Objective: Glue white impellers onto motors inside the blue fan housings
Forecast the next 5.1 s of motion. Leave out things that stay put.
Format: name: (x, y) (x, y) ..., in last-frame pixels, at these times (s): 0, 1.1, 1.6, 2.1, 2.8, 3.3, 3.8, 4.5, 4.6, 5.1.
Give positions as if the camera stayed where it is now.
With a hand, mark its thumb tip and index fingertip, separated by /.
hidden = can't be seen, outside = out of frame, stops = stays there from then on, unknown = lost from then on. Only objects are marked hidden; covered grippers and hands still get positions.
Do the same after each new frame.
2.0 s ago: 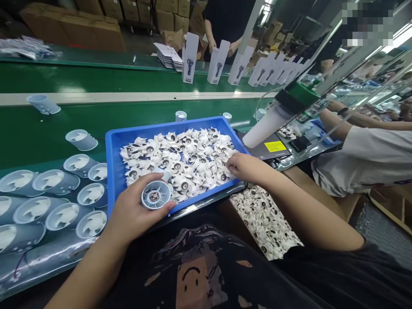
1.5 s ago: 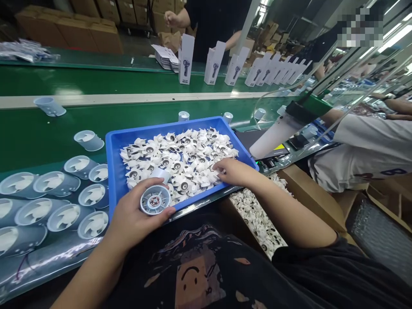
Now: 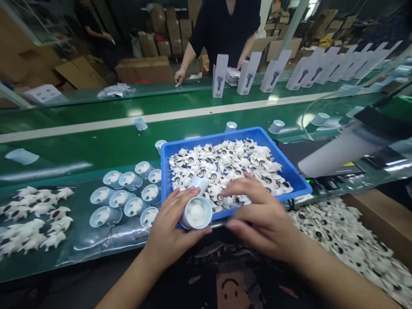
white glue dispenser with green cap: (357, 144) (357, 144) (357, 144) (371, 139) (396, 139) (387, 136) (317, 140) stops
light blue fan housing: (197, 214) hidden (148, 148) stops
light blue fan housing: (140, 124) hidden hidden (160, 177) (273, 223) (268, 221) (193, 202) (178, 213) (173, 217) (179, 225)
white impeller: (198, 213) hidden hidden (147, 147) stops
white impeller: hidden hidden hidden hidden hidden hidden hidden hidden (220, 173) (181, 220)
right hand: (228, 225)/(226, 222) (263, 206)/(257, 211) (331, 183)/(343, 168) (400, 146)/(348, 124) unknown

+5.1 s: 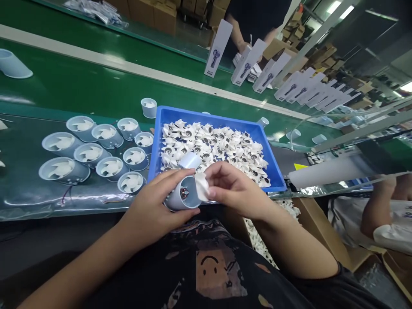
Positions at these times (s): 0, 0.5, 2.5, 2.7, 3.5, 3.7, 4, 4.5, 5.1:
white glue dispenser with green cap: (344, 167) (344, 167) hidden hidden (359, 178) (330, 156) stops
light blue fan housing: (185, 194) (181, 190) (135, 89) stops
light blue fan housing: (190, 161) (190, 161) (236, 202) (240, 203) (196, 182) (191, 182) (190, 182) (185, 179) (181, 185)
white impeller: (202, 186) (184, 189) (134, 83) stops
left hand: (198, 206)/(195, 174) (183, 194)/(184, 170) (251, 220)/(254, 185) (259, 222)/(259, 190) (207, 190)/(205, 162) (200, 188)/(195, 165) (201, 188)/(193, 168) (200, 189)/(185, 167) (192, 197)/(183, 175)
right hand: (203, 197)/(204, 183) (193, 203)/(187, 199) unknown

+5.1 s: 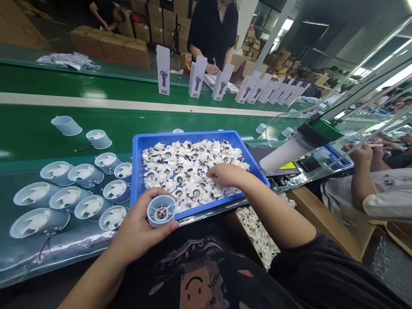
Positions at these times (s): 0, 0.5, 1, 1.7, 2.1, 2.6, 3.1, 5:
white glue dispenser with green cap: (296, 148) (296, 148) (296, 148) (296, 148) (296, 148) (293, 145) (335, 130) (289, 153)
light blue fan housing: (162, 210) (161, 214) (165, 224) (114, 176) (76, 141) stops
light blue fan housing: (66, 125) (66, 125) (66, 125) (66, 125) (100, 108) outside (171, 214) (151, 191)
white impeller: hidden (199, 178) hidden hidden (72, 137) stops
left hand: (175, 219)/(165, 198) (172, 224)/(165, 199) (176, 214)/(173, 206) unknown
right hand: (208, 181)/(209, 178) (195, 176)/(191, 178) (165, 223)/(164, 221) unknown

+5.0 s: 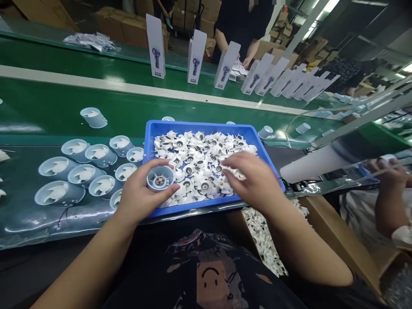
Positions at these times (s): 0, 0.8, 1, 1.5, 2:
light blue fan housing: (160, 179) (164, 201) (162, 201) (153, 206) (136, 204)
white impeller: hidden (198, 163) (180, 184) (154, 206) (134, 204)
left hand: (179, 183)/(167, 164) (172, 212)/(165, 185) (170, 209)/(168, 182) (162, 204)/(159, 188) (156, 204)/(143, 185)
right hand: (215, 175)/(214, 171) (193, 172)/(194, 167) (181, 186)/(179, 180) (153, 212)/(146, 202) (146, 245)/(154, 217)

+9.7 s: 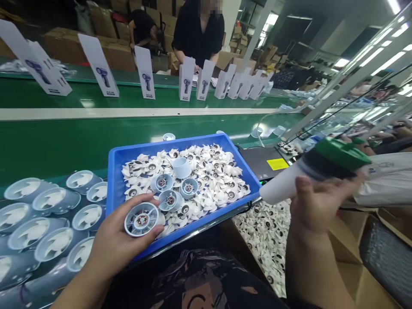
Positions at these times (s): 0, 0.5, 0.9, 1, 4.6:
white glue dispenser with green cap: hidden (290, 150) (290, 150) (290, 150) (303, 172)
light blue fan housing: (142, 220) (130, 263) (148, 252) (147, 255) hidden
white impeller: hidden (222, 178) (207, 184) (197, 200) hidden
left hand: (161, 220)/(152, 200) (154, 268)/(142, 229) (157, 265)/(157, 230) (154, 266)/(158, 227) (233, 285)/(233, 231)

